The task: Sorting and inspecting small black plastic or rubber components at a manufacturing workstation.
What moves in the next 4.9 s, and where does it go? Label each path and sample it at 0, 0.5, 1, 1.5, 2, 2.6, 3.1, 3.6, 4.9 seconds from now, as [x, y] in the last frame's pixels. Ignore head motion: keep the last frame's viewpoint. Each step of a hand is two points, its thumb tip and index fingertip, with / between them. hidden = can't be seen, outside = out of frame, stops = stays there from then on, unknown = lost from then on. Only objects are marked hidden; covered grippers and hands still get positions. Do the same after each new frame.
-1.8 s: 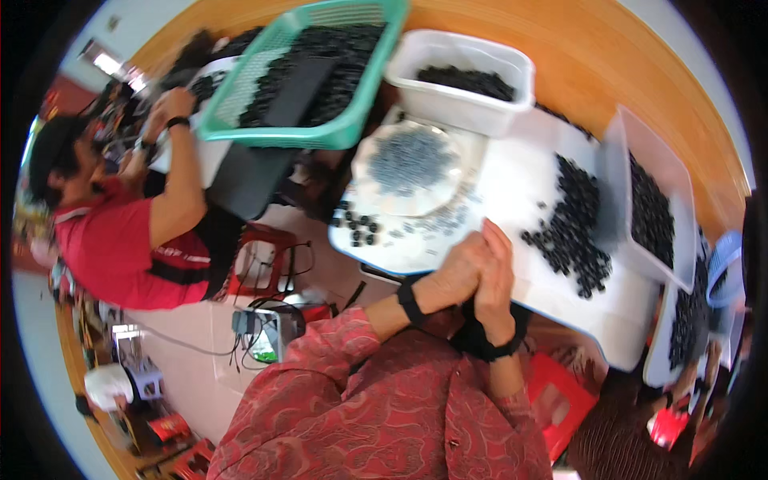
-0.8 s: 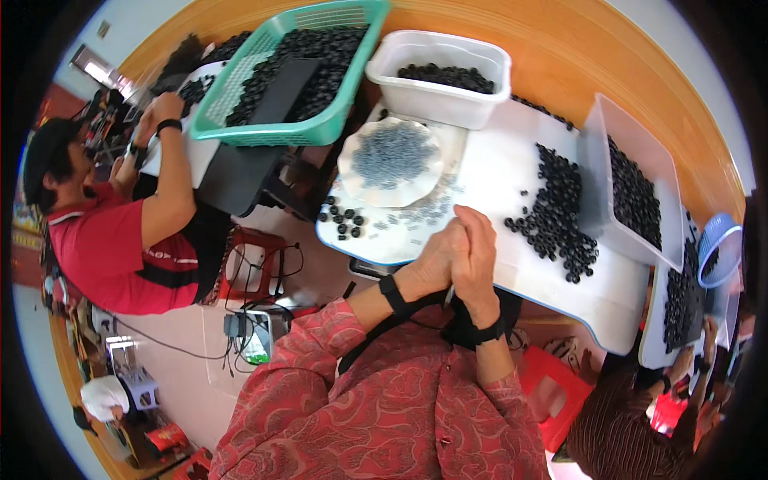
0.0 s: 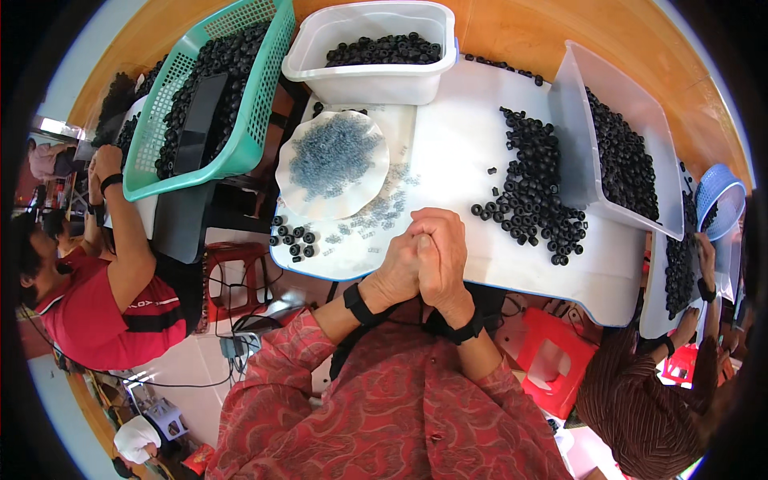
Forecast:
left hand: [433, 251]/[442, 243] [444, 254]/[449, 238] [449, 243]/[449, 224] [449, 248]/[448, 232] [441, 255]/[446, 248] [446, 244]/[448, 233] [441, 236]/[446, 227] stops
right hand: [423, 240]/[417, 230] [427, 237]/[418, 222] [435, 220]/[432, 210] [416, 231]/[409, 214] [423, 244]/[412, 228] [458, 238]/[459, 215] [457, 241]/[455, 219] [451, 242]/[453, 220] [460, 244]/[455, 217]

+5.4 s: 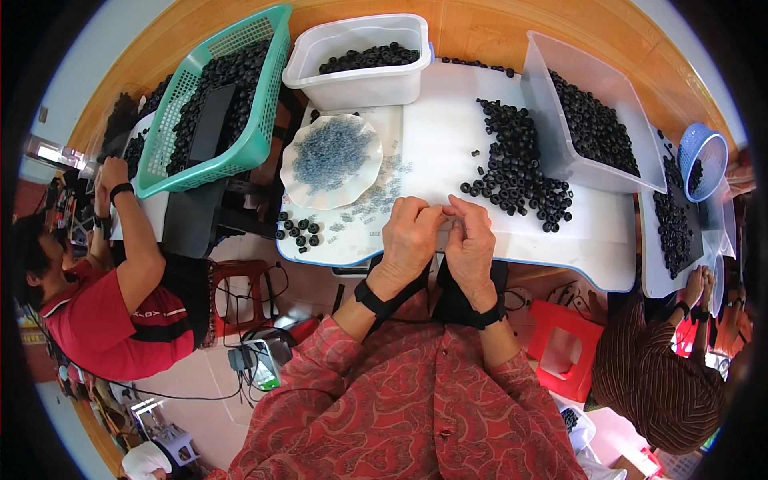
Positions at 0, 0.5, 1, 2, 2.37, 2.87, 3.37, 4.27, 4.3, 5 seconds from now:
black ring-shaped cap: hidden hidden [435, 213] [422, 197] [420, 196] [420, 197] hidden hidden hidden [430, 193]
left hand: [439, 218]/[441, 209] [435, 216]/[436, 210] [429, 219]/[434, 203] [422, 201]/[425, 191] [418, 199]/[422, 190] [418, 201]/[420, 190] [420, 204]/[425, 195] [431, 211]/[433, 193] [433, 212]/[436, 194] [431, 198]/[432, 186]
right hand: [462, 225]/[452, 199] [454, 223]/[449, 199] [448, 219]/[447, 196] [435, 209]/[441, 184] [434, 206]/[437, 184] [433, 204]/[435, 185] [437, 201]/[440, 186] [411, 197]/[408, 178] [415, 197]/[414, 179] unknown

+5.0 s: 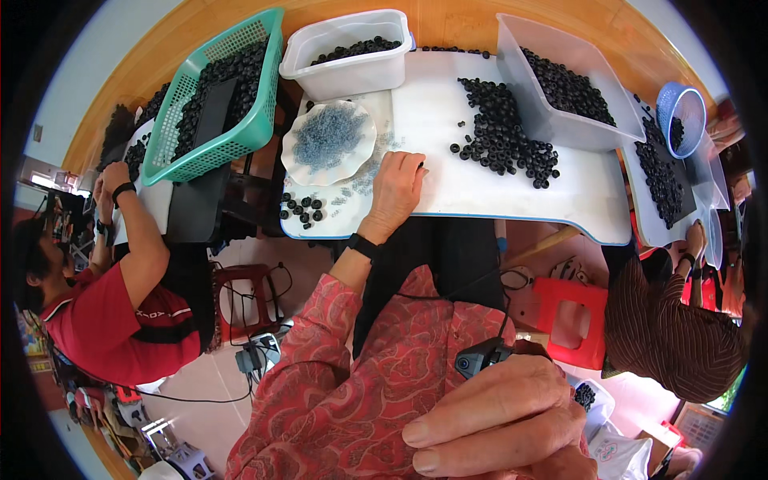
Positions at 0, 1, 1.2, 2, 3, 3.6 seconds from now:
black ring-shaped cap: [421, 166] [433, 199] [443, 200] [446, 205] [445, 210] [445, 212]
left hand: [422, 170]/[422, 158] [433, 206]/[434, 188] [439, 213]/[441, 189] [443, 214]/[443, 192] [447, 221]/[444, 200] [446, 222]/[443, 201]
right hand: outside [446, 213]/[447, 197] [456, 212]/[455, 200] [461, 214]/[455, 201] [461, 216]/[455, 210] [459, 216]/[457, 210]

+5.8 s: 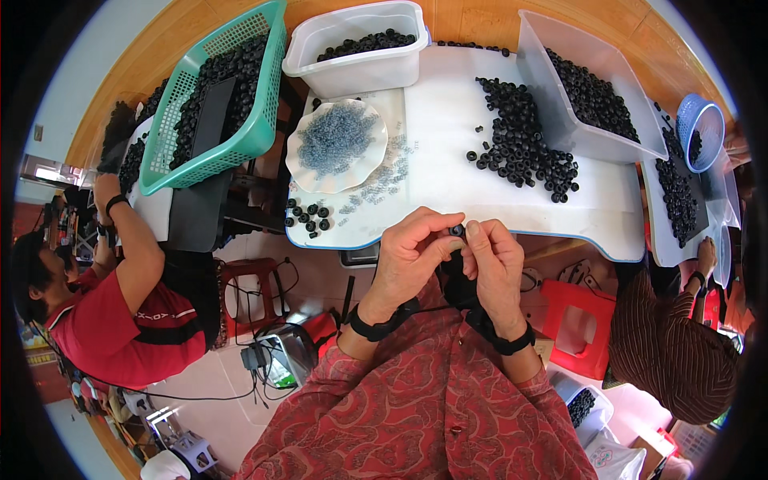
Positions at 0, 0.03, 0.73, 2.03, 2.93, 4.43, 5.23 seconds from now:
black ring-shaped cap: [456, 229] [456, 229] [452, 227] [447, 218] [426, 191] stops
small black plug insert: hidden hidden [461, 230] [468, 214] hidden [451, 180] [451, 180]
left hand: [456, 242]/[461, 216] [455, 242]/[461, 217] [453, 238]/[454, 216] [451, 225]/[451, 208] [431, 198]/[426, 185] stops
right hand: [473, 224]/[467, 243] [473, 224]/[467, 243] [472, 223]/[461, 242] [480, 208]/[466, 216] [454, 188]/[456, 187] [491, 171]/[490, 167] [462, 171]/[460, 167]

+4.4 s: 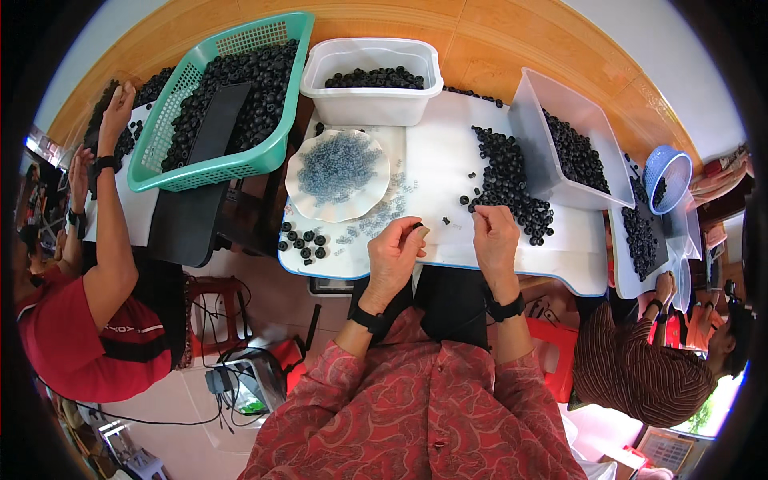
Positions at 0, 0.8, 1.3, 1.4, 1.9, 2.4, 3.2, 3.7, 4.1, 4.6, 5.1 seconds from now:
left hand: [422, 231]/[420, 221] [427, 233]/[423, 219] [425, 231]/[423, 218] [427, 231]/[425, 219] [425, 231]/[421, 218] [427, 233]/[423, 222] [427, 229]/[421, 218] [423, 226]/[420, 215] [420, 223]/[415, 212] [427, 225]/[422, 218] [429, 216]/[428, 204]
right hand: [479, 215]/[479, 210] [454, 212]/[453, 209] [441, 196]/[429, 178] [441, 193]/[422, 174] [421, 186]/[419, 182] [444, 179]/[441, 175] [455, 222]/[458, 219] [464, 212]/[466, 211] [464, 215]/[468, 212] [463, 218]/[467, 215] [462, 220]/[465, 218]

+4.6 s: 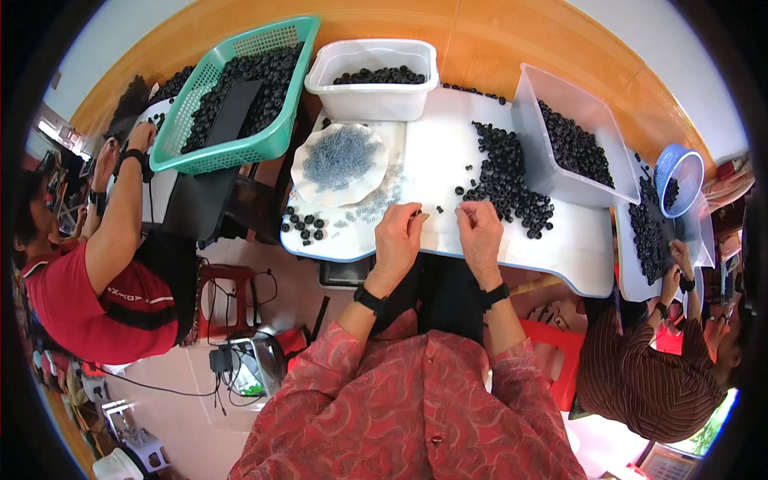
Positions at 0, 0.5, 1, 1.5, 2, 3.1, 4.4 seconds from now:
black ring-shaped cap: [416, 212] [425, 211] [434, 210] stops
left hand: [423, 214]/[418, 207] [425, 205]/[424, 194] outside [426, 432]/[427, 433] [427, 219]/[426, 216] [442, 211]/[446, 197] [454, 217]/[454, 205]

